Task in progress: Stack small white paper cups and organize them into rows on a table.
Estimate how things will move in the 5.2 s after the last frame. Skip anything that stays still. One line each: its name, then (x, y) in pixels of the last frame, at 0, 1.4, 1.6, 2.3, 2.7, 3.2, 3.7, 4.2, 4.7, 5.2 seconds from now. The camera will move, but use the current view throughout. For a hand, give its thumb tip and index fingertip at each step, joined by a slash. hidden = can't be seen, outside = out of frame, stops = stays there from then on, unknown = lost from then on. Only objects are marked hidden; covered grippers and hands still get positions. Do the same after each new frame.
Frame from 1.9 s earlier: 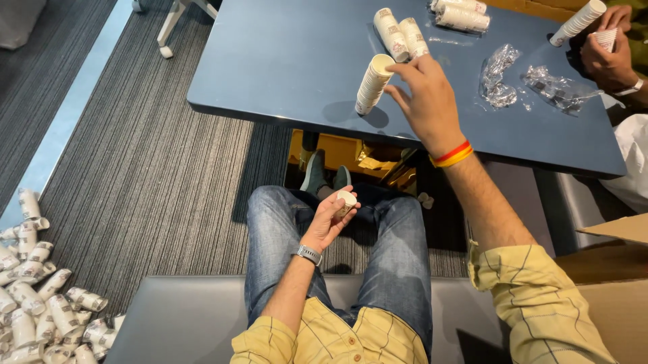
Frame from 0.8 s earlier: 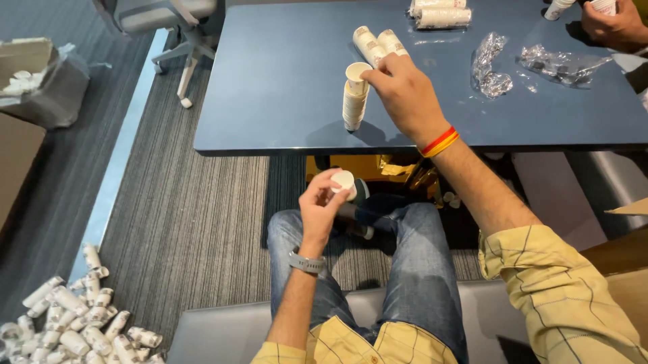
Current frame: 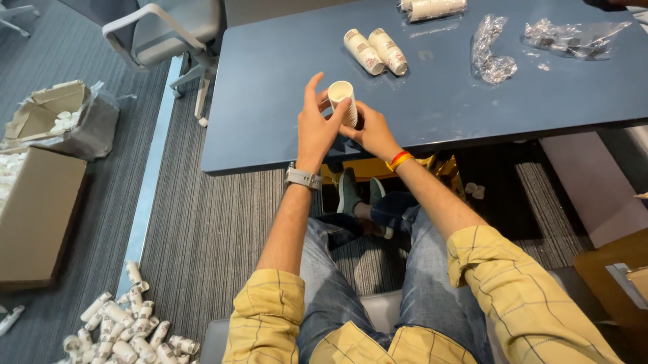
tall stack of white paper cups: (344, 107) hidden hidden hidden hidden (330, 147) stops
clear plastic sleeve: hidden outside (213, 308) (341, 239) (339, 234) (349, 225) (347, 231) (361, 240) (357, 241) (363, 247)
left hand: (348, 104)/(324, 82) outside (197, 322)/(189, 312) (308, 236)/(303, 236) (305, 237)/(296, 235) (353, 239)/(343, 230) (351, 240)/(338, 230) (366, 247)/(343, 231) (357, 246)/(354, 243) (358, 252)/(353, 247)

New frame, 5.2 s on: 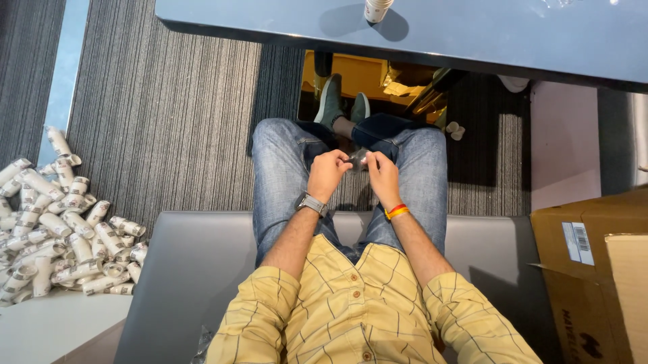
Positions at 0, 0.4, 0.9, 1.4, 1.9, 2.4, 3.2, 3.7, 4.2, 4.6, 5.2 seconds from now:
tall stack of white paper cups: (378, 9) (378, 9) (378, 9) (378, 9) (378, 9) (378, 9) outside (371, 150) (370, 156) stops
clear plastic sleeve: (356, 160) (353, 162) (357, 155) (342, 172) (341, 183) (338, 181) (345, 166) (340, 176) (340, 173) (341, 172) (346, 165)
left hand: (351, 163)/(347, 157) (342, 159)/(339, 156) (347, 157)/(342, 159) (344, 160)/(341, 160) (344, 164)/(342, 163) (341, 159)/(340, 158) (338, 156)/(337, 156) (344, 156)/(340, 155) (345, 153)/(344, 153) (349, 153)/(348, 153) (351, 180)/(354, 147)
right hand: (367, 154)/(364, 161) (365, 156)/(363, 162) (358, 160)/(366, 158) (351, 187)/(340, 167) (350, 187)/(346, 186) (344, 183)/(344, 173) (356, 23)/outside (358, 162)/(374, 144) (350, 170)/(365, 149) (350, 171)/(362, 148) (355, 166)/(370, 147)

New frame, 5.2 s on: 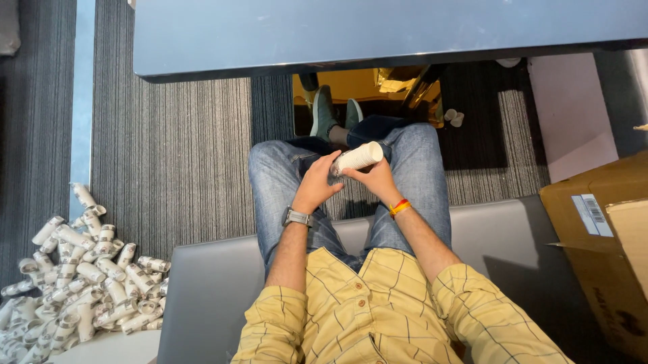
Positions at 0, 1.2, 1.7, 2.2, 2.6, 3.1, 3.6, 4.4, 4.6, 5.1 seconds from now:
tall stack of white paper cups: (357, 158) (344, 164) (348, 171) (341, 160) (342, 170) (343, 173) (337, 179) (342, 181) (340, 180) (339, 195)
clear plastic sleeve: (335, 171) (332, 172) (327, 155) (337, 154) (342, 170) (343, 171) (337, 177) (342, 178) (340, 177) (339, 193)
left hand: (342, 185)/(340, 152) (348, 177)/(344, 152) (345, 182)/(348, 158) (354, 186)/(353, 163) (333, 164)/(333, 159) (334, 168)/(334, 161) (332, 168)/(332, 156) (338, 171)/(338, 167) (335, 170)/(331, 158) (337, 168)/(330, 161)
right hand: (345, 171)/(356, 150) (355, 163)/(349, 147) (352, 174)/(347, 157) (355, 171)/(356, 164) (349, 168)/(351, 164) (346, 170)/(349, 164) (339, 184)/(341, 165) (350, 168)/(357, 156) (341, 173)/(347, 163) (343, 176)/(341, 169)

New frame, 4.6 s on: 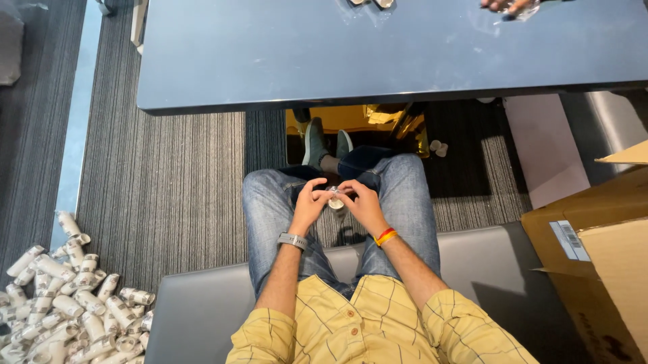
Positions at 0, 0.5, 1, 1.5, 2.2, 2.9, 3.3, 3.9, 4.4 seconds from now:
tall stack of white paper cups: (335, 203) (335, 217) (336, 224) (334, 224) (330, 217) (416, 66) outside outside outside
clear plastic sleeve: (335, 200) (335, 215) (336, 222) (334, 222) (330, 217) (416, 66) outside outside outside
left hand: (330, 194)/(326, 182) (332, 191)/(326, 185) (334, 196)/(329, 196) (336, 201)/(333, 197) (340, 227)/(332, 203) (311, 180)/(311, 182) (322, 190)/(321, 191) (323, 188)/(323, 195) (324, 193)/(323, 202)
right hand: (337, 196)/(342, 186) (338, 199)/(336, 192) (337, 205)/(338, 202) (341, 204)/(339, 199) (329, 205)/(332, 211) (401, 80)/(425, 54) outside outside outside

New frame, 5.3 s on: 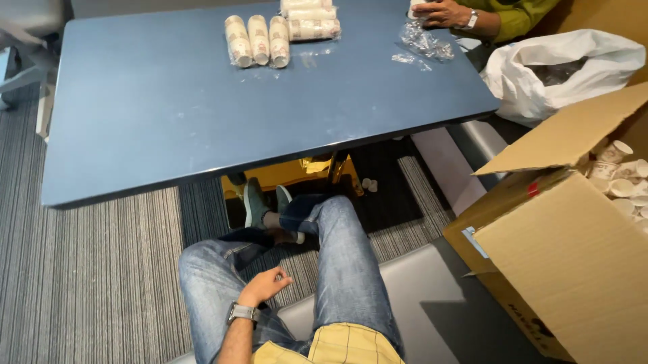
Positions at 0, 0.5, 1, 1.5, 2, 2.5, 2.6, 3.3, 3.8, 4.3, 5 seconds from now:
short stack of white paper cups: hidden hidden hidden hidden hidden (629, 205) (630, 199) (396, 271) (291, 258) (272, 248) (272, 243)
left hand: (289, 282)/(282, 280) (273, 289)/(269, 288) (272, 290)/(269, 287) (269, 297)/(265, 294) (270, 296)/(265, 293) (274, 292)/(269, 289) (276, 291)/(270, 287) (331, 274)/(349, 241) (299, 257)/(301, 239) (269, 246)/(273, 228) (269, 243)/(271, 226)

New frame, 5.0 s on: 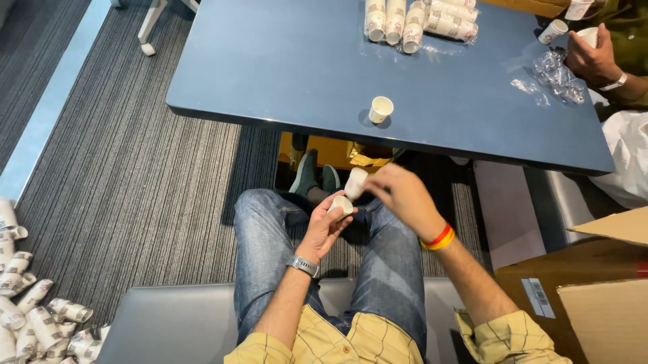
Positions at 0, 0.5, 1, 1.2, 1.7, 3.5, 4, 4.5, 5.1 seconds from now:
white paper cup: (355, 183) (376, 108) (373, 105) (373, 105) hidden hidden hidden hidden hidden
white paper cup: hidden hidden (340, 197) (388, 105) (374, 104) hidden hidden hidden hidden
left hand: (341, 207)/(343, 193) (336, 208)/(342, 195) (335, 203)/(343, 193) (332, 203)/(339, 191) (331, 204)/(340, 189) (330, 205)/(332, 193) (336, 209)/(337, 197) (340, 211)/(350, 203) (347, 220)/(352, 208)
right hand: (370, 186)/(370, 178) (386, 119)/(387, 103) (353, 201)/(351, 193) (387, 126)/(388, 118) (353, 187)/(351, 168) unknown

